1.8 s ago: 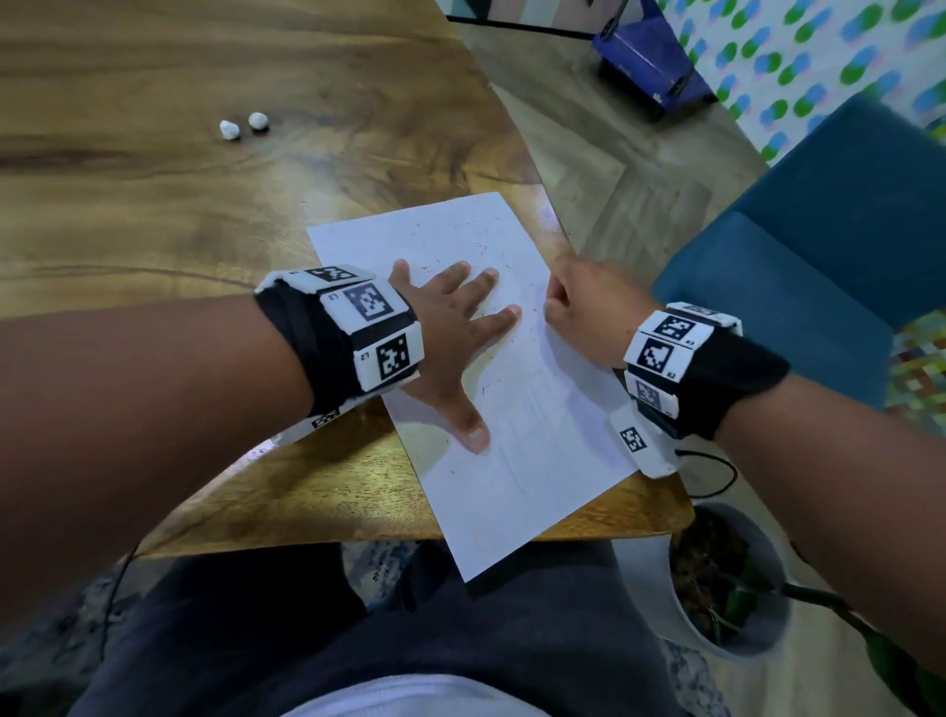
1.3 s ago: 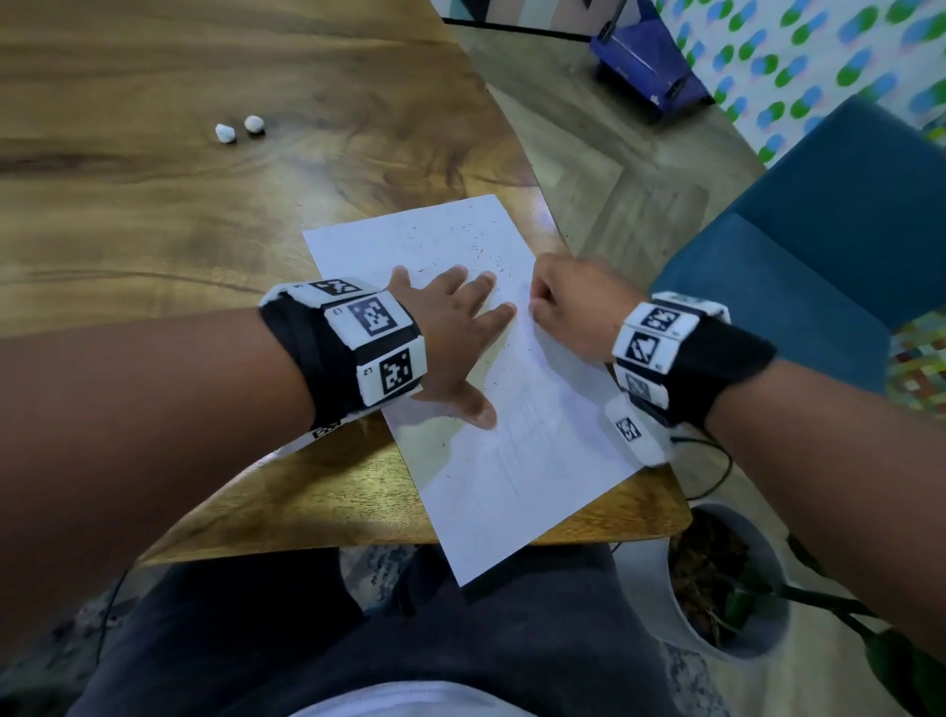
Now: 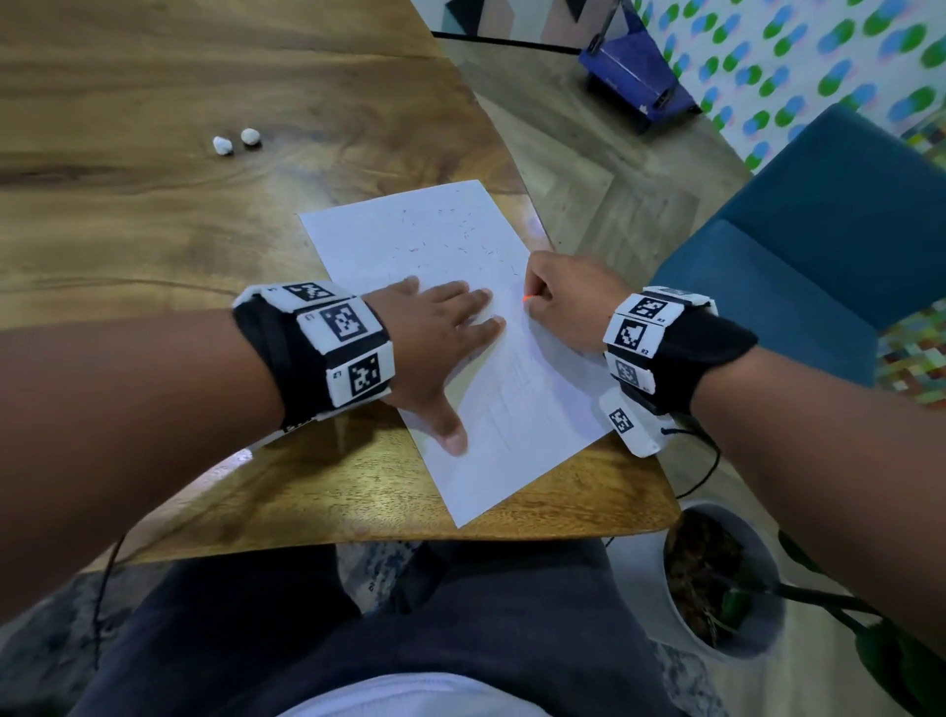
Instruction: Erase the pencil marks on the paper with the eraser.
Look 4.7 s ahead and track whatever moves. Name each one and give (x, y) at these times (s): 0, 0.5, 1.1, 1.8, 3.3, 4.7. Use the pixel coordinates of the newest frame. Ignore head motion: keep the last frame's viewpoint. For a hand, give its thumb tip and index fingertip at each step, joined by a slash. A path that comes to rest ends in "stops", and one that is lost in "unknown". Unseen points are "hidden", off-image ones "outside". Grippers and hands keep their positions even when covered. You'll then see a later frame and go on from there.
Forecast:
left hand: (466, 442)/(497, 310) (465, 450)/(490, 308) (465, 461)/(496, 311) (468, 457)/(490, 308) (466, 459)/(495, 311) (479, 484)/(500, 328)
right hand: (536, 297)/(537, 300) (510, 321)/(517, 326) (490, 351)/(499, 353) (492, 365)/(499, 369) (514, 377)/(522, 385) (514, 430)/(524, 434)

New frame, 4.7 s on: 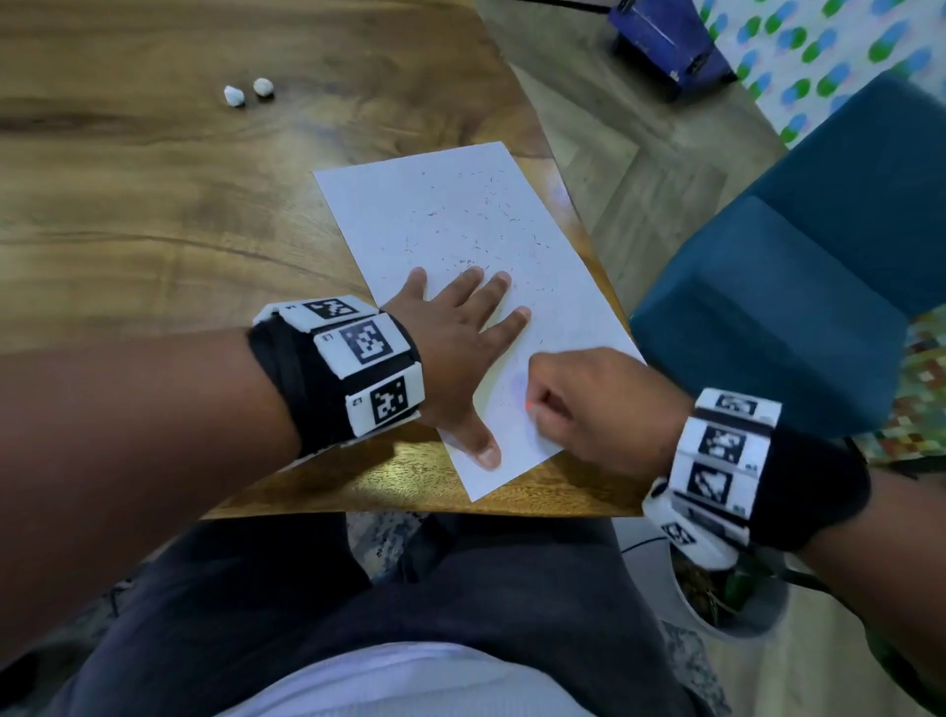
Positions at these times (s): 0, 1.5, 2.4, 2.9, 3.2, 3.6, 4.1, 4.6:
small orange eraser: hidden (547, 395) (552, 365) (554, 350) (564, 405) hidden hidden hidden
left hand: (494, 458)/(521, 299) (529, 438)/(540, 300) (531, 447)/(541, 299) (532, 445)/(541, 299) (531, 445)/(540, 298) (533, 443)/(539, 298) (536, 445)/(539, 301) (530, 452)/(539, 303)
right hand: (532, 405)/(542, 409) (551, 392)/(559, 398) (575, 335)/(580, 339) (558, 344)/(562, 347) (564, 403)/(569, 404) (544, 372)/(553, 376) (597, 292)/(598, 300) (597, 283)/(596, 292)

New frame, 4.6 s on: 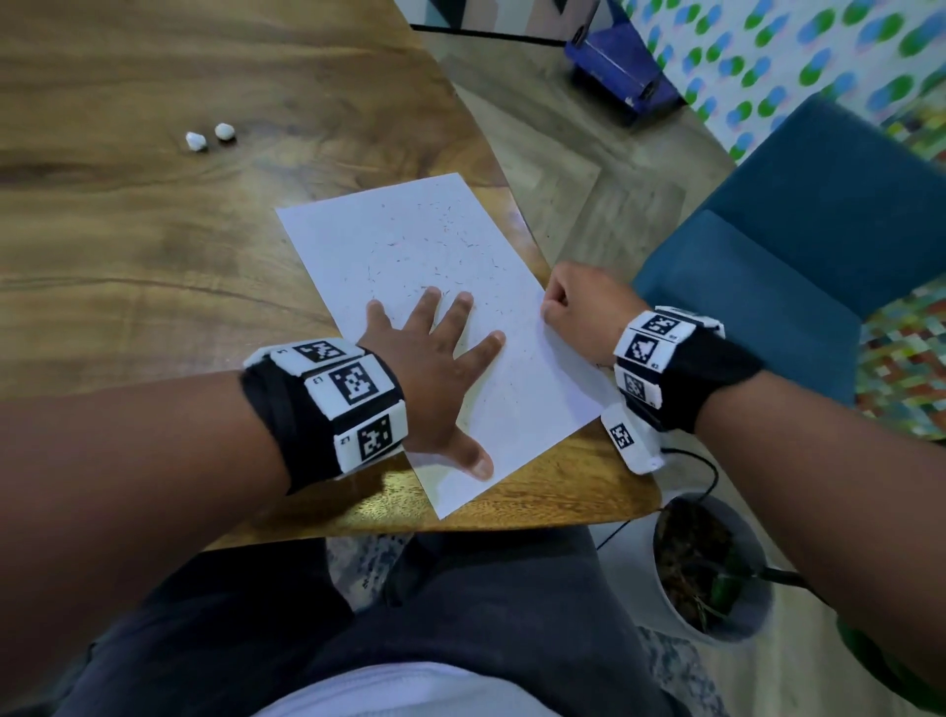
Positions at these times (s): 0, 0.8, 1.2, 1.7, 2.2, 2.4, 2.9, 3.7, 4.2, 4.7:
white sheet of paper: (440, 325) (441, 326) (440, 325) (440, 324) (439, 324) (441, 325) (440, 326) (443, 325) (447, 306) (432, 300)
left hand: (495, 467)/(498, 324) (484, 449)/(489, 318) (484, 448)/(478, 311) (484, 449)/(478, 311) (484, 447)/(477, 313) (483, 447)/(476, 312) (484, 448)/(477, 313) (484, 447)/(479, 313) (446, 421)/(478, 294) (441, 438)/(461, 304)
right hand: (552, 302)/(553, 310) (535, 346)/(543, 351) (552, 297)/(551, 305) (511, 319)/(517, 323) (494, 333)/(502, 335) (529, 287)/(529, 284) (524, 310)/(531, 314) (540, 303)/(543, 309) (546, 316)/(547, 326) (477, 336)/(478, 337)

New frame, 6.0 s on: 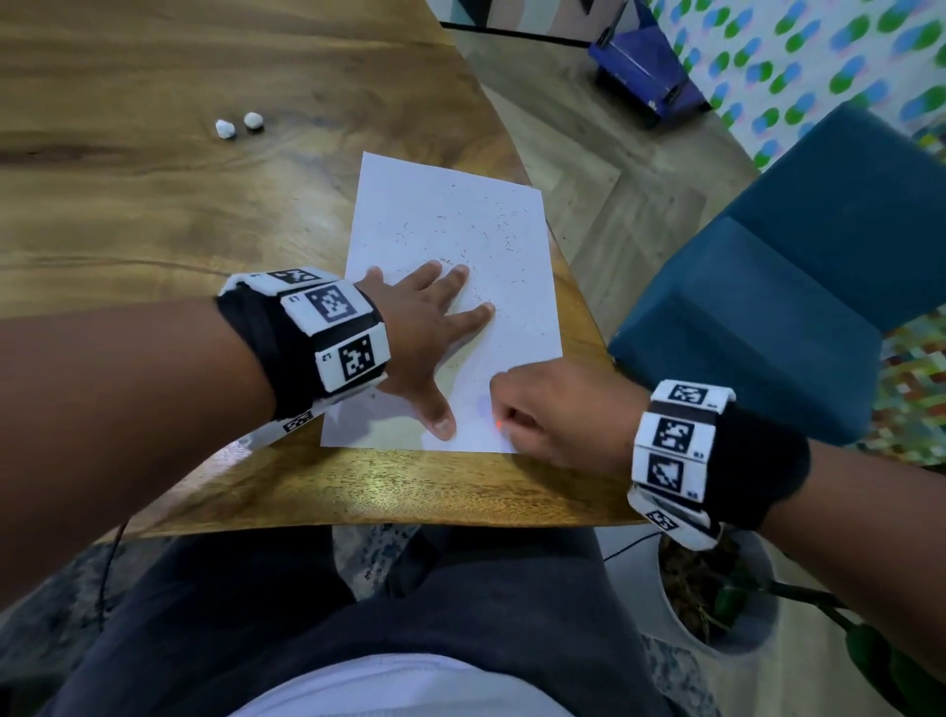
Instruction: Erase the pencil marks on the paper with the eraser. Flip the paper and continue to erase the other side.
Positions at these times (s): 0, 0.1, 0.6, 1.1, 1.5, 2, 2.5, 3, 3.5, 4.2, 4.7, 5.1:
white sheet of paper: (449, 296) (447, 297) (450, 297) (452, 302) (452, 304) (480, 159) outside outside (443, 327) (466, 391) stops
left hand: (448, 432)/(486, 299) (448, 432)/(486, 299) (450, 431)/(488, 297) (372, 261)/(327, 245) (389, 247)/(372, 184) (386, 105)/(389, 96) outside outside/(320, 29) (343, 305)/(312, 321) (424, 369)/(446, 266) (409, 392)/(445, 263) (409, 391)/(443, 261)
right hand: (503, 418)/(513, 422) (503, 408)/(510, 411) (517, 367)/(522, 374) (556, 270)/(562, 282) (544, 257)/(555, 269) (591, 184)/(602, 184) outside outside (545, 266)/(553, 266) (481, 265)/(489, 270) (449, 328)/(454, 333) (473, 283)/(476, 289)

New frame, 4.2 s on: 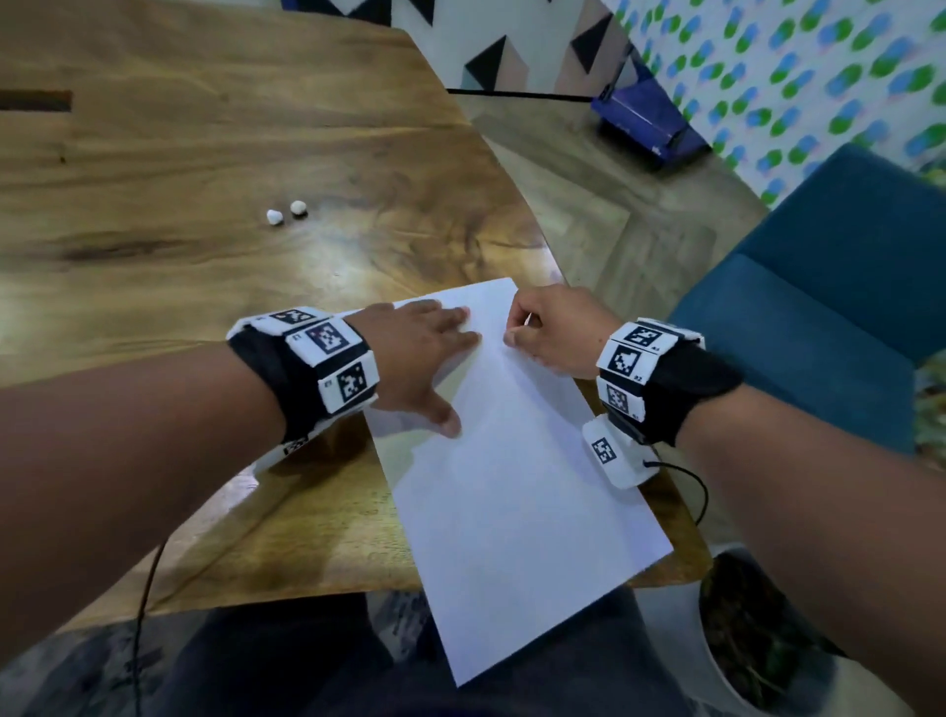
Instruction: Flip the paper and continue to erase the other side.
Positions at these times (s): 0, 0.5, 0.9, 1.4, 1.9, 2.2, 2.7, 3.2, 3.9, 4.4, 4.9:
white sheet of paper: (500, 451) (500, 450) (501, 447) (500, 448) (498, 448) (498, 447) (490, 441) (488, 399) stops
left hand: (459, 431)/(476, 331) (445, 454)/(474, 327) (445, 453)/(472, 326) (445, 454)/(475, 326) (445, 453)/(475, 328) (446, 454)/(474, 328) (448, 445)/(479, 331) (416, 473)/(404, 346) (412, 478)/(407, 341) (410, 479)/(406, 341) (408, 479)/(418, 348)
right hand: (509, 330)/(516, 334) (482, 392)/(487, 396) (502, 347)/(505, 352) (503, 343)/(506, 348) (475, 390)/(478, 392) (483, 360)/(489, 365) (481, 401)/(488, 403) (493, 352)/(492, 360) (425, 407)/(431, 408) (443, 428)/(448, 432) (449, 477)/(456, 474)

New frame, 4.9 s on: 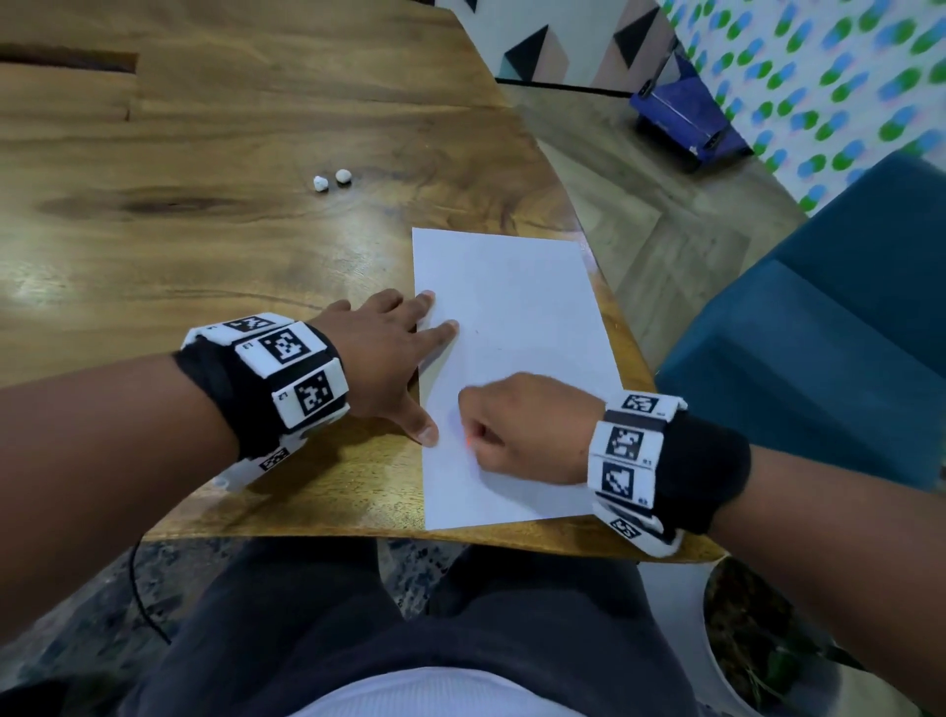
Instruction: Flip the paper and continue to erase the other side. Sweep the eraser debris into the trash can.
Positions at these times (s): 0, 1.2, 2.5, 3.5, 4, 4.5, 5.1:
white sheet of paper: (517, 370) (553, 396) (612, 38) (528, 63) (217, 346) (137, 352) (96, 344)
left hand: (435, 438)/(450, 317) (490, 331)/(456, 326) (485, 74)/(502, 29) (391, 105)/(398, 106) (106, 332)/(83, 302) (44, 356)/(16, 286) (23, 322)/outside
right hand: (474, 439)/(482, 437) (601, 317)/(596, 311) (726, 92)/(754, 97) (664, 35)/(691, 91) (333, 279)/(351, 293) (185, 329)/(176, 332) (488, 209)/(454, 232)

